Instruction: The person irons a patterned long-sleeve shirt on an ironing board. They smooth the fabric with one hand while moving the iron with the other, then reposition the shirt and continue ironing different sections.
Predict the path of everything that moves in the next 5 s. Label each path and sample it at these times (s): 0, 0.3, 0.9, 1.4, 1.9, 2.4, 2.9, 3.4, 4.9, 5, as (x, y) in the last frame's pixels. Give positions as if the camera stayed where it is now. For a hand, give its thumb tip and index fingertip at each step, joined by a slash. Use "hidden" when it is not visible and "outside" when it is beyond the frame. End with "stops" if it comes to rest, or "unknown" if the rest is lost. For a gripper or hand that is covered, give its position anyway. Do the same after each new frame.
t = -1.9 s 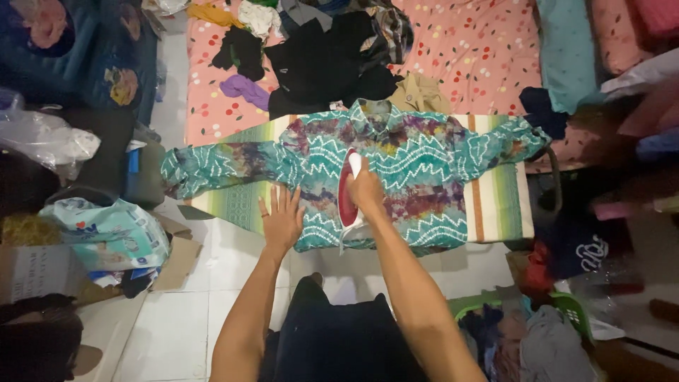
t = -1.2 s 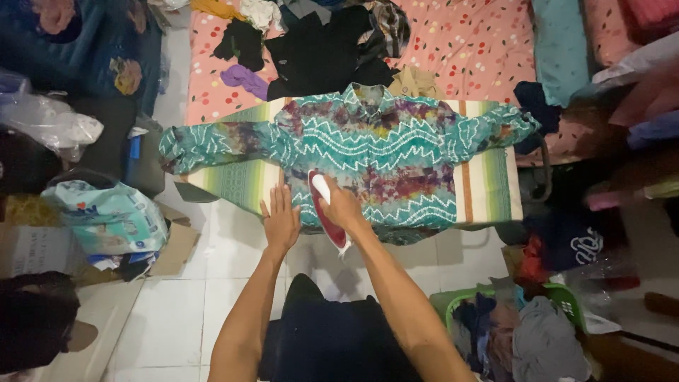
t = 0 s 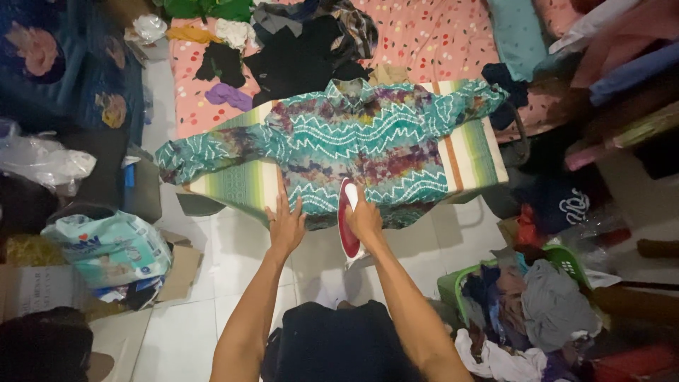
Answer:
red and white iron: (351, 220) (347, 223) (357, 229) (420, 199) (472, 167) (489, 133) (488, 122) (483, 143) (491, 150) (491, 150)
left hand: (305, 214)/(301, 197) (301, 214)/(296, 198) (305, 205)/(300, 187) (353, 202)/(350, 175) (396, 196)/(393, 167) (402, 183)/(390, 160) (400, 180)/(388, 158) (398, 183)/(397, 162) (321, 194)/(305, 177) (312, 191)/(294, 174)
right hand: (347, 207)/(357, 189) (340, 211)/(348, 192) (350, 217)/(357, 196) (422, 189)/(438, 189) (477, 165)/(490, 166) (497, 134)/(510, 134) (494, 127)/(508, 126) (483, 149)/(499, 148) (430, 182)/(438, 176) (431, 177)/(437, 171)

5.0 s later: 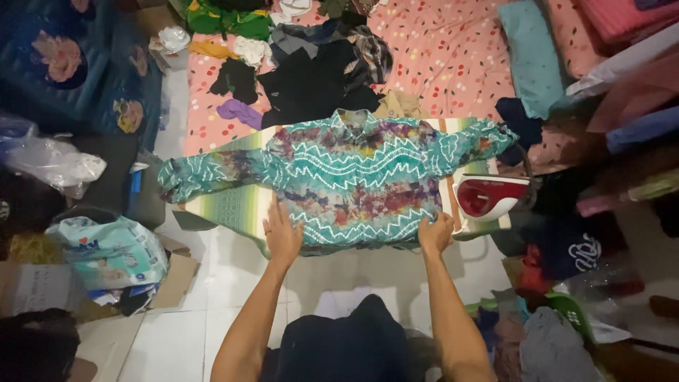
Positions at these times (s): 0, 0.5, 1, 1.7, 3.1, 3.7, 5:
teal patterned long-sleeve shirt: (355, 183) (357, 177) (360, 172) (358, 165) (355, 171) (356, 177) (351, 165)
left hand: (302, 223)/(285, 205) (287, 194)/(276, 195) (294, 175)/(291, 187) (279, 118)/(281, 130) (282, 110)/(280, 114) (285, 125)/(279, 124) (340, 129)/(341, 129)
right hand: (427, 218)/(434, 212) (432, 193)/(440, 193) (428, 173)/(433, 177) (432, 125)/(435, 126) (421, 109)/(423, 114) (420, 125)/(428, 126) (375, 130)/(375, 123)

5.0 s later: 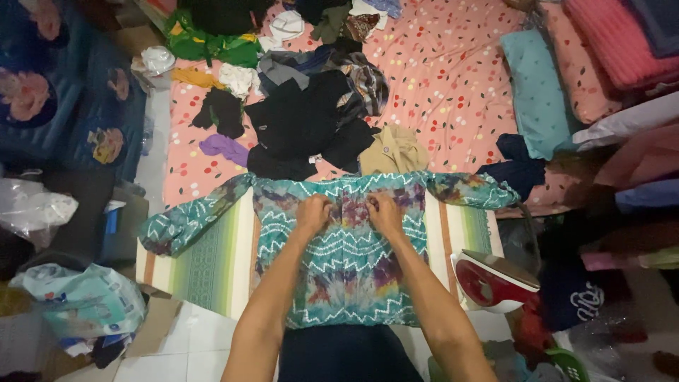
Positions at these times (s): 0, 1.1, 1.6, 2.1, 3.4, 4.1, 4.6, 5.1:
teal patterned long-sleeve shirt: (342, 244) (339, 245) (346, 242) (345, 248) (340, 246) (334, 254) (334, 268) (332, 274)
left hand: (329, 206)/(330, 205) (336, 193)/(341, 196) (280, 186)/(277, 184) (274, 183)/(270, 188) (266, 245)/(260, 253) (275, 304)/(266, 302) (259, 328)/(255, 326) (259, 339)/(245, 325)
right hand: (368, 206)/(368, 197) (360, 200)/(357, 189) (407, 188)/(409, 182) (414, 183)/(422, 180) (409, 246)/(414, 250) (403, 293)/(407, 289) (411, 320)/(415, 314) (399, 320)/(414, 308)

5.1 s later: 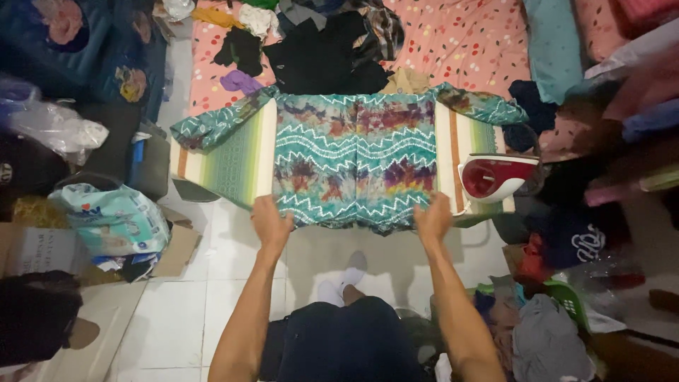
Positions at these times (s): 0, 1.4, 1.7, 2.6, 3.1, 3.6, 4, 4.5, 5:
teal patterned long-sleeve shirt: (355, 158) (358, 141) (356, 138) (360, 133) (358, 127) stops
left hand: (290, 211)/(278, 198) (354, 159)/(352, 159) (356, 159)/(357, 161) (355, 115)/(359, 112) (354, 87)/(354, 82) (355, 83)/(354, 80) (355, 82)/(355, 82) (355, 85)/(356, 79) (336, 103)/(326, 86)
right hand: (414, 205)/(428, 193) (364, 161)/(370, 166) (361, 161)/(369, 165) (371, 111)/(367, 98) (359, 94)/(368, 90) (359, 95)/(371, 97) (366, 95)/(370, 100) (360, 94)/(364, 83) (361, 107)/(363, 90)

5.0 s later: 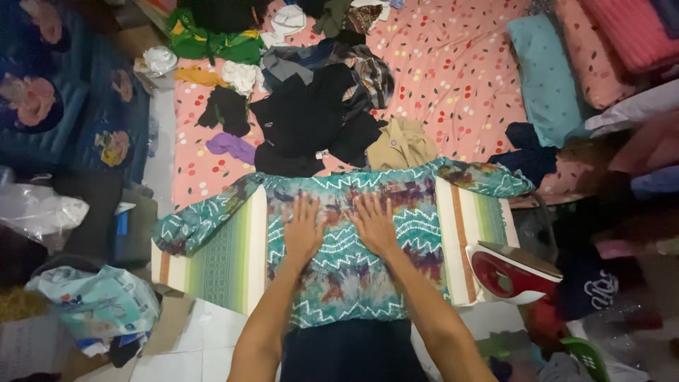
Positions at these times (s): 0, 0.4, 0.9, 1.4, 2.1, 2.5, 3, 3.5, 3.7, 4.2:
teal patterned long-sleeve shirt: (349, 239) (350, 243) (354, 244) (356, 258) (355, 258) (356, 268) (357, 266) (354, 249) stops
left hand: (326, 218)/(315, 199) (295, 236)/(278, 219) (319, 279)/(308, 257) (311, 311)/(297, 288) (268, 319)/(262, 324) (276, 342)/(271, 332) (357, 321)/(352, 308) (362, 284)/(357, 280) stops
right hand: (355, 218)/(356, 197) (400, 226)/(410, 207) (390, 272)/(401, 248) (402, 295)/(404, 274) (445, 296)/(450, 296) (443, 324)/(451, 314) (391, 326)/(388, 313) (451, 272)/(448, 271) (443, 265)/(454, 254) (439, 273)/(447, 264)

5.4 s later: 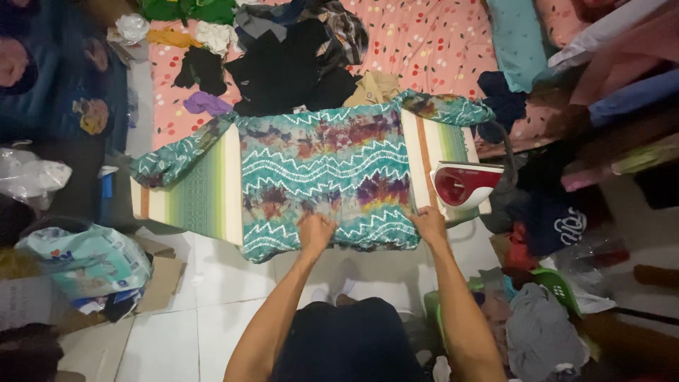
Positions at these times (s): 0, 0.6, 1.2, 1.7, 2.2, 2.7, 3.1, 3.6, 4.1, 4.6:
left hand: (330, 223)/(328, 227) (335, 247)/(335, 246) (325, 252)/(324, 250) (323, 251)/(319, 248) (321, 250)/(324, 250) (324, 264)/(327, 263) (288, 251)/(291, 258) (252, 227)/(243, 230) (247, 237)/(237, 227) (319, 227)/(311, 206)
right hand: (408, 217)/(417, 215) (404, 241)/(408, 241) (396, 241)/(402, 237) (346, 249)/(348, 242) (348, 250)/(348, 244) (345, 248)/(345, 241) (345, 234)/(344, 229) (323, 236)/(324, 216) (329, 239)/(328, 231) (382, 223)/(381, 228)

